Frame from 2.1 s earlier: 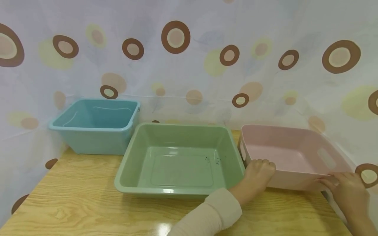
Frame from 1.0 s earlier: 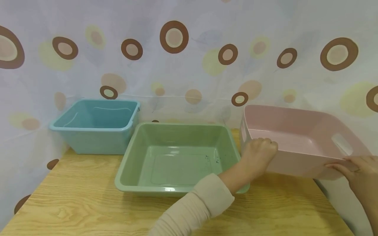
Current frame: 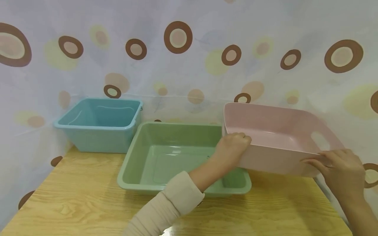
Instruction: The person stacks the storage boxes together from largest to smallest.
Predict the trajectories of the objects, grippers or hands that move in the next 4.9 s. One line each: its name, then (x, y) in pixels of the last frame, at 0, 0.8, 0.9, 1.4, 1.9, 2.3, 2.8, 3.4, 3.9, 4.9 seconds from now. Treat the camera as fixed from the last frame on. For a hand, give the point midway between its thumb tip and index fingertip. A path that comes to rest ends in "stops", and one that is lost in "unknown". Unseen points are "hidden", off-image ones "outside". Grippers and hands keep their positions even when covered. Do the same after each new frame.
pink storage basket with cut-out handles: (276, 138) (250, 136) (247, 135) (237, 134) (225, 132) (215, 132) (205, 132) (198, 136) (194, 142) (189, 148)
left hand: (244, 144) (215, 145) (212, 144) (200, 143) (192, 143) (183, 142) (172, 142) (167, 147) (164, 152) (159, 158)
right hand: (312, 156) (284, 153) (281, 153) (268, 151) (257, 150) (246, 148) (234, 148) (225, 153) (220, 159) (213, 164)

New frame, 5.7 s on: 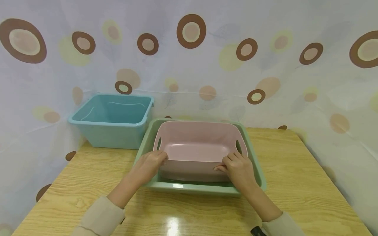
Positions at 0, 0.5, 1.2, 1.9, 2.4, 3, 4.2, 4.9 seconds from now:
left hand: (169, 159) (167, 160) (171, 162) (168, 159) (160, 158) (149, 155) (146, 154) (150, 154)
right hand: (223, 166) (222, 169) (221, 171) (217, 166) (220, 165) (242, 157) (255, 159) (259, 160)

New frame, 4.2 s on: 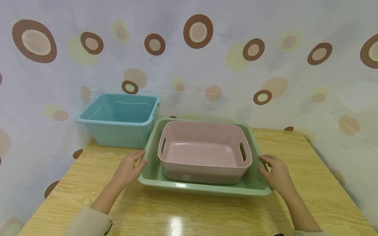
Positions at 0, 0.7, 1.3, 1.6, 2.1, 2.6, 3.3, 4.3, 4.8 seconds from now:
large green plastic tray: (204, 186) (208, 187) (210, 187) (213, 185) stops
left hand: (152, 153) (156, 153) (158, 154) (149, 151) (139, 148) (135, 143) (130, 132) (128, 125) (126, 123)
right hand: (261, 160) (265, 161) (265, 160) (257, 155) (232, 151) (209, 150) (182, 143) (161, 138) (160, 139)

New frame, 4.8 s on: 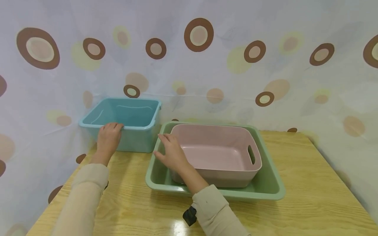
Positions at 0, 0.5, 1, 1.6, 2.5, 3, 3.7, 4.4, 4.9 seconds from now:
blue plastic storage box: (123, 125) (123, 125) (123, 125) (123, 125) (123, 125) (122, 130) (121, 133) (119, 135) (117, 137)
left hand: (128, 127) (129, 128) (128, 130) (128, 134) (126, 134) (121, 135) (121, 137) (120, 141) (118, 143)
right hand: (162, 142) (164, 143) (158, 143) (152, 142) (149, 139) (150, 140) (150, 141) (150, 142) (149, 144)

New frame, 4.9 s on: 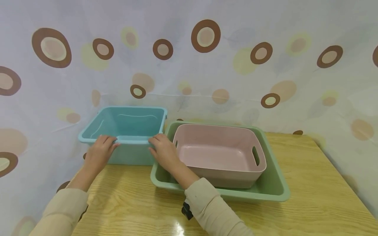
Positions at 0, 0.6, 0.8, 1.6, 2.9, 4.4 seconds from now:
blue plastic storage box: (126, 136) (124, 138) (124, 139) (122, 144) stops
left hand: (125, 141) (123, 145) (122, 145) (120, 151) (101, 153) (102, 154)
right hand: (155, 143) (153, 146) (153, 147) (152, 152) (151, 153) (142, 157)

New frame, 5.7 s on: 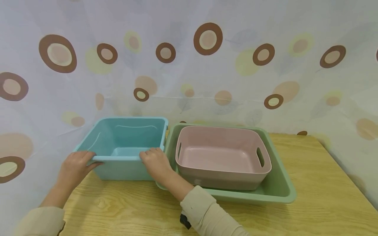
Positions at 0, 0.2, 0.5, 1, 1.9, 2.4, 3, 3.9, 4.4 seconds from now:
blue plastic storage box: (125, 148) (125, 149) (123, 148) (120, 145) (120, 134) (118, 126) (124, 121) (142, 119) (151, 119)
left hand: (106, 160) (105, 160) (104, 159) (101, 156) (96, 144) (94, 135) (99, 128) (117, 124) (127, 122)
right hand: (152, 157) (153, 156) (153, 155) (153, 151) (154, 140) (150, 133) (156, 127) (175, 126) (184, 126)

